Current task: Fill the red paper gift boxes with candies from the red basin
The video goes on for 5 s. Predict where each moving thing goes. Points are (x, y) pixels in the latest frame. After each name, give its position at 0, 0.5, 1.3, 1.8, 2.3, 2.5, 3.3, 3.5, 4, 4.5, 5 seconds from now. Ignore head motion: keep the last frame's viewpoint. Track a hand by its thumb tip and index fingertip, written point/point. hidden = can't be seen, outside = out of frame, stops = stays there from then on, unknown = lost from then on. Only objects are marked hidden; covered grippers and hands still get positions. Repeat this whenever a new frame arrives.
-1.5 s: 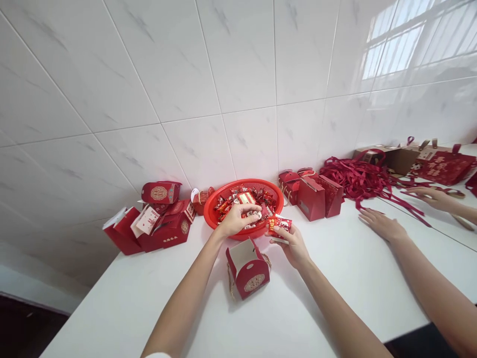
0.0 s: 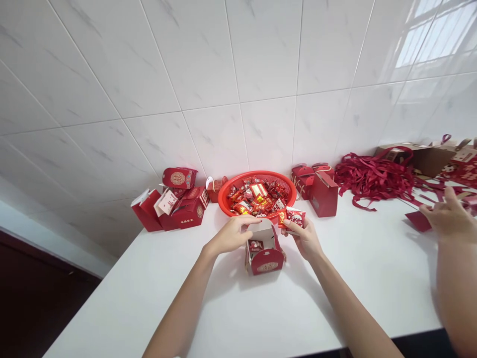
red gift box with rope handle: (264, 251) (282, 251) (282, 248) (280, 240) (276, 242) (276, 244) (269, 244) (265, 242) (263, 241) (260, 249) (262, 248)
bunch of red wrapped candies: (292, 219) (288, 222) (292, 212) (285, 210) (259, 236) (259, 236) (259, 236) (259, 236) (259, 236) hidden hidden
left hand: (248, 234)/(265, 220) (265, 239)/(281, 220) (261, 241)/(282, 217) (265, 238)/(285, 217) (259, 238)/(277, 216) (257, 237)/(275, 217) (248, 244)/(271, 220) (245, 243)/(269, 219) (254, 245)/(260, 217) (256, 239)/(266, 215) (257, 249)/(258, 250)
right hand: (283, 220)/(286, 221) (284, 225)/(284, 215) (298, 217)/(300, 212) (296, 217)/(292, 213) (286, 221)/(284, 216) (290, 218)/(288, 215) (282, 224)/(280, 220) (278, 228)/(278, 219) (272, 238)/(273, 216) (267, 251)/(265, 240) (268, 239)/(269, 226)

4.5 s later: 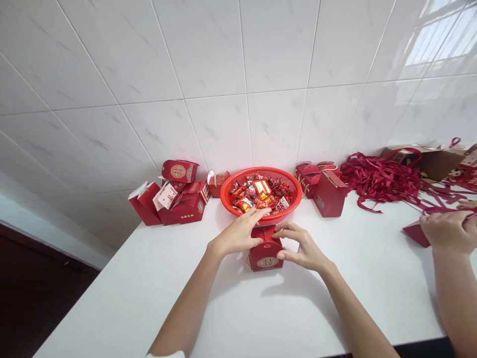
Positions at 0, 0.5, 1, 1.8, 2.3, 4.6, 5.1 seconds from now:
red gift box with rope handle: (265, 250) (267, 248) (266, 250) (265, 254) (287, 260) (348, 185) (348, 185)
red gift box with gold emblem: (186, 208) (186, 208) (186, 208) (186, 208) (186, 208) (191, 204) (220, 227)
left hand: (261, 239)/(272, 214) (263, 249)/(263, 250) (262, 247)/(261, 234) (264, 250)/(259, 236) (291, 242)/(291, 214) (194, 206)/(196, 203) unknown
right hand: (274, 253)/(271, 240) (274, 239)/(274, 225) (276, 230)/(279, 242) (295, 226)/(296, 222) (277, 235)/(285, 240) (237, 338)/(239, 341) (251, 262)/(244, 259)

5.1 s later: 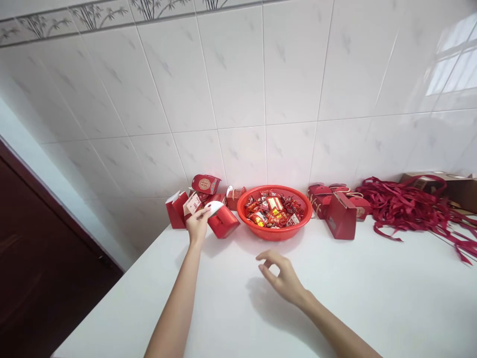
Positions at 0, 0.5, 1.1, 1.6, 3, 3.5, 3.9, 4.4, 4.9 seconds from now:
red gift box with gold emblem: (237, 234) (269, 264) (268, 268) (260, 269) (271, 274) (276, 259) stops
right hand: (261, 265)/(255, 262) (267, 258)/(262, 250) (288, 249)/(279, 249) (280, 257)/(266, 262) (282, 284)/(274, 242) (286, 249)/(287, 227) (297, 230)/(296, 232) (301, 226)/(299, 232) (299, 229)/(296, 235)

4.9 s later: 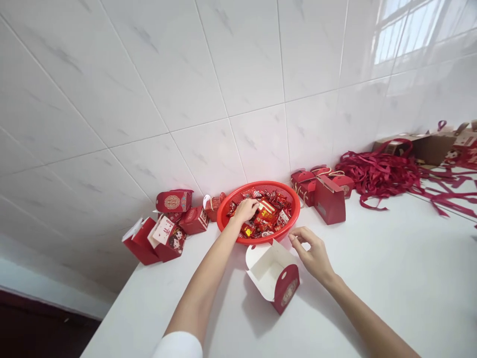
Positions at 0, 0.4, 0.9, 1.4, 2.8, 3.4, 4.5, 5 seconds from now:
bunch of dark red wrapped candies: hidden hidden hidden hidden (288, 227) (297, 235) stops
left hand: (256, 205)/(259, 207) (253, 213)/(264, 203) (256, 200)/(257, 203) (248, 198)/(252, 195) (284, 224)/(287, 216) (268, 219)/(279, 215) (265, 234)/(272, 236) (267, 213)/(265, 218)
right hand: (290, 234)/(288, 240) (289, 236)/(288, 242) (290, 235)/(288, 241) (289, 235)/(287, 243) (295, 228)/(285, 220) (298, 228)/(293, 223) (298, 227)/(297, 229) (298, 227)/(297, 230)

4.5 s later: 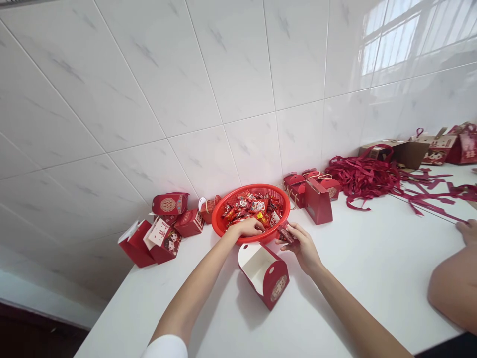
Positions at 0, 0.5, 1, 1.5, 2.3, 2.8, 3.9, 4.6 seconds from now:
bunch of dark red wrapped candies: (286, 236) (286, 236) (287, 235) (286, 237) (285, 238) (286, 238) (261, 277) (261, 277)
small red wrapped candy: hidden hidden hidden hidden (244, 219) (257, 249) hidden hidden
left hand: (258, 234)/(265, 237) (260, 215)/(258, 219) (257, 211)/(255, 208) (234, 238)/(235, 233) (245, 224)/(248, 220) (256, 245)/(256, 226) (246, 273)/(248, 256) (251, 279)/(254, 259)
right hand: (286, 226)/(286, 228) (286, 226)/(286, 229) (288, 225)/(287, 230) (286, 226)/(285, 232) (284, 227)/(285, 233) (285, 232)/(284, 231) (264, 255)/(262, 248) (269, 254)/(266, 261)

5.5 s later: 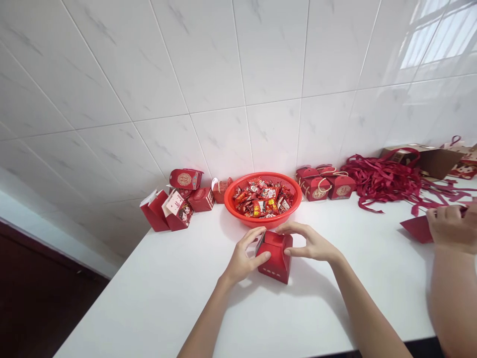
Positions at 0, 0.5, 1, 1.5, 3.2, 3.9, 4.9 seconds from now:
red gift box with gold emblem: (274, 256) (273, 256) (323, 212) (321, 200) (325, 199) stops
tall red gift box with window: (154, 212) (154, 212) (154, 212) (154, 212) (202, 227) (269, 251) (271, 251)
left hand: (271, 253)/(267, 229) (272, 253)/(277, 237) (273, 252)/(276, 239) (272, 253)/(274, 244) (197, 193)/(199, 192) (248, 206)/(254, 201) unknown
right hand: (282, 252)/(276, 235) (268, 267)/(268, 236) (314, 208)/(335, 195) (311, 201)/(334, 188) (287, 229)/(286, 221) (274, 255)/(274, 233) (290, 228)/(285, 218)

